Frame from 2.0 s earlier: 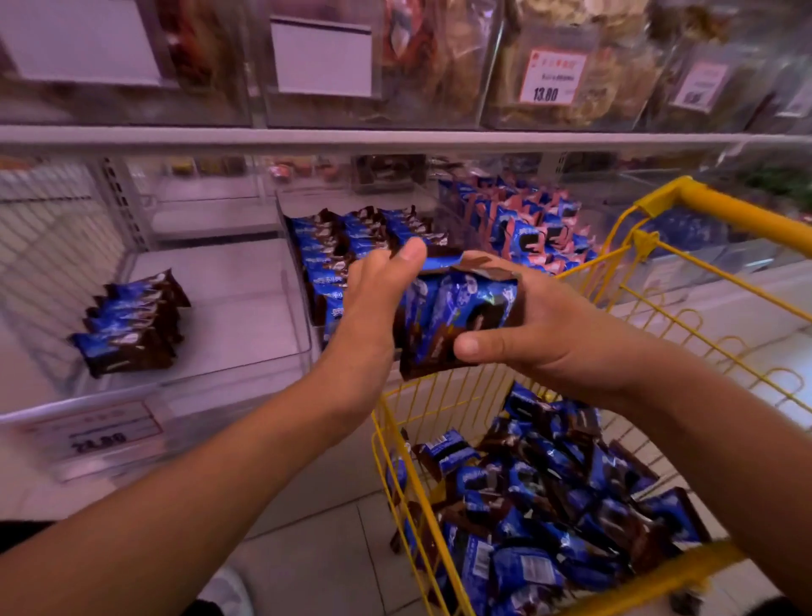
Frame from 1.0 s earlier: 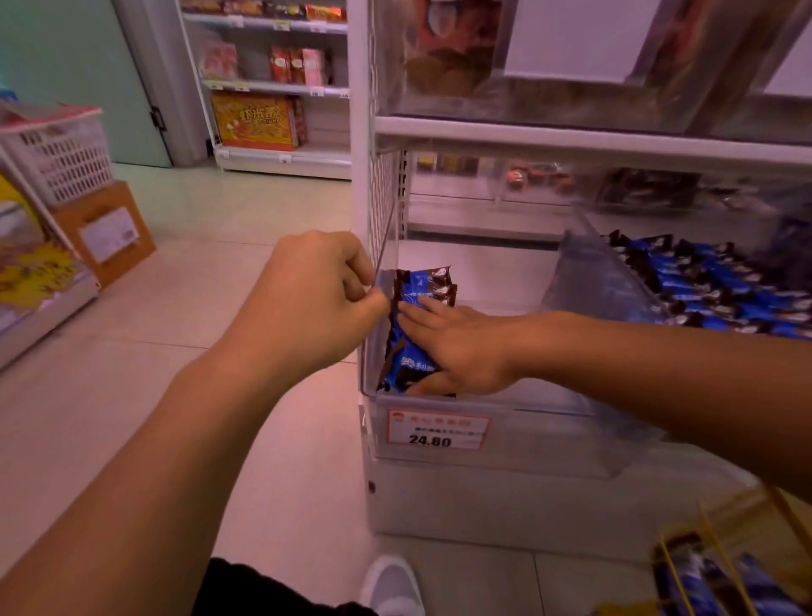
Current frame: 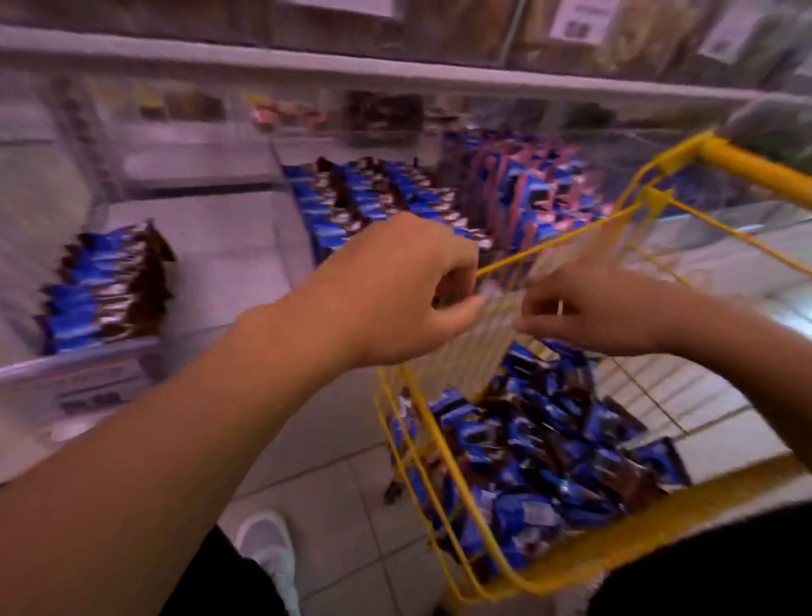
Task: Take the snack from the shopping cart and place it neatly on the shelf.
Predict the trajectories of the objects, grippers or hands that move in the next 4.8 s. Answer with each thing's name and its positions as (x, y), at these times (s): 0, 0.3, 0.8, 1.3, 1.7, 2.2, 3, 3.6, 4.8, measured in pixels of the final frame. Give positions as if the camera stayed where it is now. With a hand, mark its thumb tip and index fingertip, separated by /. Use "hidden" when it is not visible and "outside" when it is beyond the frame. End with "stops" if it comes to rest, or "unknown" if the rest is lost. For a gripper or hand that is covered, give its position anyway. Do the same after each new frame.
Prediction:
bunch of blue-brown snack packs: hidden hidden hidden (528, 354) (514, 357) (531, 321) (553, 266) (554, 285) (567, 278)
blue-brown snack pack: hidden hidden hidden hidden (556, 381) (622, 296) (591, 331) (642, 295) (626, 241)
left hand: (481, 294)/(458, 294) (543, 422)/(525, 378) (527, 370)/(529, 361) (535, 355)/(513, 343) (522, 360)/(512, 349) (545, 305)/(537, 308) (572, 274)/(571, 253) (573, 284)/(565, 280) (587, 264)/(591, 261)
right hand: (511, 327)/(535, 335) (639, 419)/(594, 362) (642, 398)/(624, 350) (591, 386)/(557, 317) (594, 396)/(537, 348) (606, 328)/(588, 291) (584, 292)/(588, 223) (625, 251)/(618, 253) (646, 241)/(616, 230)

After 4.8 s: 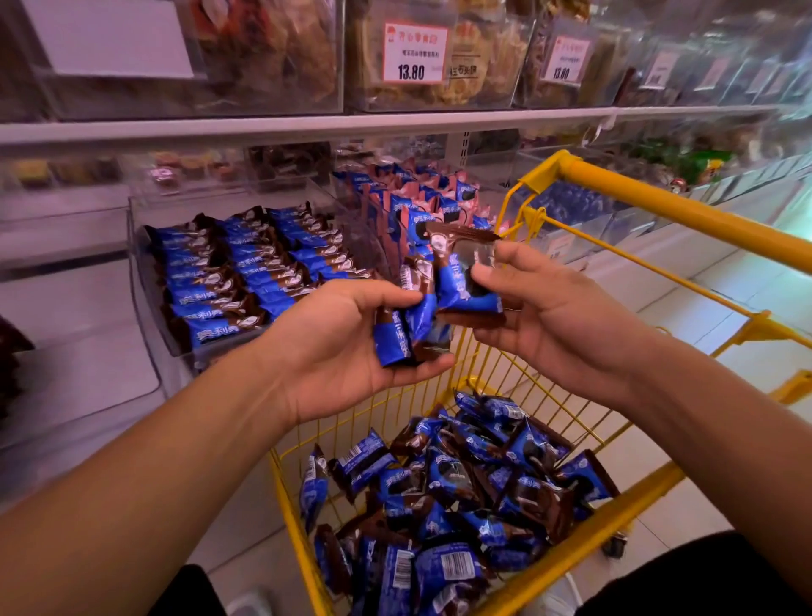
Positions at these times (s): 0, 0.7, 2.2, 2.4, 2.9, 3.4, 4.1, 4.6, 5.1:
bunch of blue-brown snack packs: (410, 320) (368, 328) outside outside outside outside outside outside hidden
blue-brown snack pack: (464, 273) (425, 314) outside (3, 448) (22, 415) (44, 386) (36, 322) outside (49, 327)
left hand: (422, 305)/(446, 294) (390, 325)/(433, 317) outside outside outside outside outside outside (461, 399)/(420, 388)
right hand: (476, 273)/(458, 263) (442, 340)/(416, 279) outside outside outside (17, 420)/(25, 395) (56, 318)/(53, 290) outside/(20, 309) (499, 452)/(489, 408)

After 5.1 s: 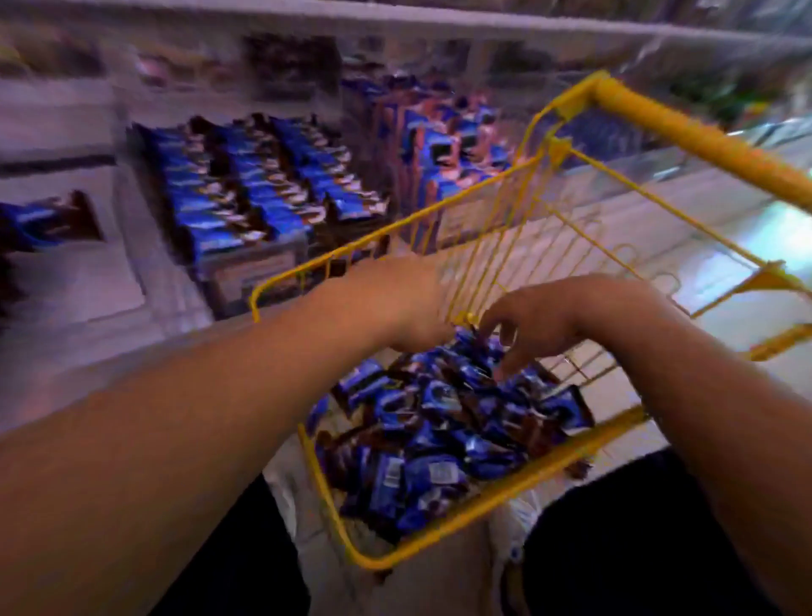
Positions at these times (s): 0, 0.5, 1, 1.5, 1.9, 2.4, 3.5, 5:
bunch of blue-brown snack packs: hidden hidden hidden (511, 411) (501, 306) (524, 272) (500, 231) (37, 245)
left hand: (466, 328)/(426, 315) (460, 425)/(462, 372) (464, 365)/(448, 354) (458, 330)/(459, 321) (453, 287)/(465, 278) (540, 302)/(516, 280) (504, 213)/(497, 196) outside
right hand: (496, 380)/(489, 341) (559, 388)/(514, 330) (521, 442)/(516, 406) (527, 431)/(486, 401) (535, 335)/(514, 308) (519, 304)/(509, 264) (511, 255)/(491, 181) (24, 274)/(52, 233)

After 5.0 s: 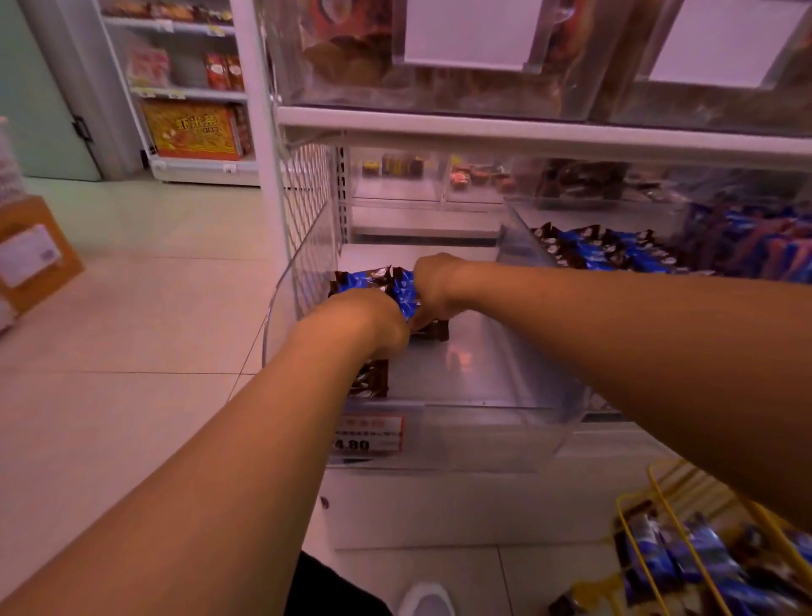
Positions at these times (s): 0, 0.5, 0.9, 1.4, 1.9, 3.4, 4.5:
left hand: (389, 330)/(384, 324) (381, 308)/(374, 305) (653, 257)/(599, 295) outside outside outside outside
right hand: (404, 325)/(424, 297) (413, 332)/(429, 279) (769, 363)/outside outside outside outside outside

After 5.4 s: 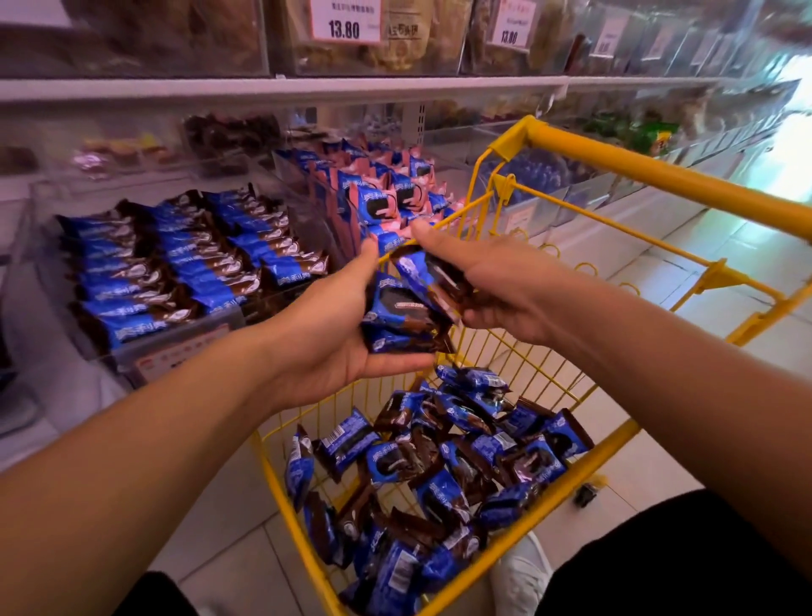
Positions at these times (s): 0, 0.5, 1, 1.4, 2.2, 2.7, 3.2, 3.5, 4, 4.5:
bunch of blue-brown snack packs: (414, 300) (407, 278) (361, 297) (49, 332) outside outside outside outside outside outside
left hand: (385, 241)/(434, 278) (399, 311)/(411, 257) (379, 298)/(355, 260) (36, 383)/outside outside outside outside outside outside outside
right hand: (405, 225)/(412, 269) (448, 268)/(418, 245) (392, 289)/(366, 252) (53, 391)/(49, 288) outside outside outside outside outside outside

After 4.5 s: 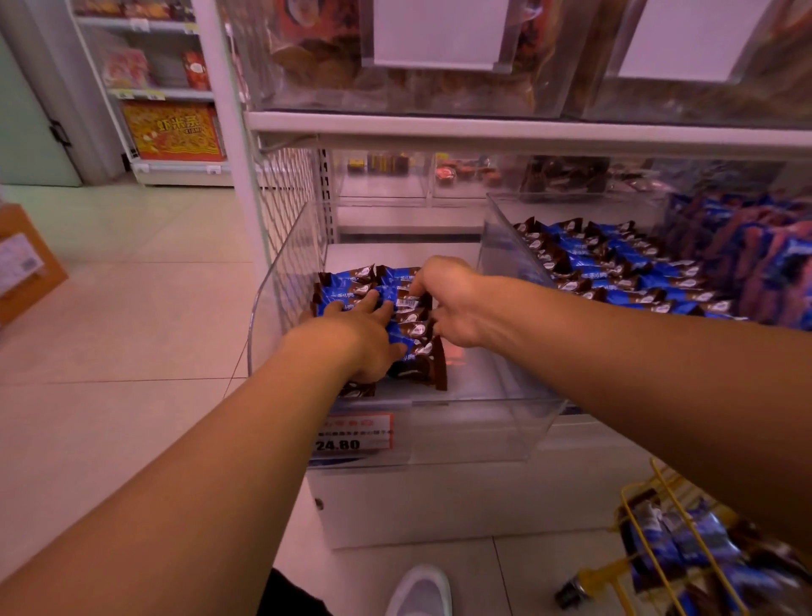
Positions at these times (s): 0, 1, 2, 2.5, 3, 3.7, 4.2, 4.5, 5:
bunch of blue-brown snack packs: (416, 348) hidden hidden hidden (484, 355) stops
blue-brown snack pack: hidden (740, 554) outside outside outside outside outside outside outside
left hand: (405, 343)/(391, 296) outside outside outside outside outside outside outside outside
right hand: (413, 299)/(406, 297) outside outside outside outside outside outside outside outside

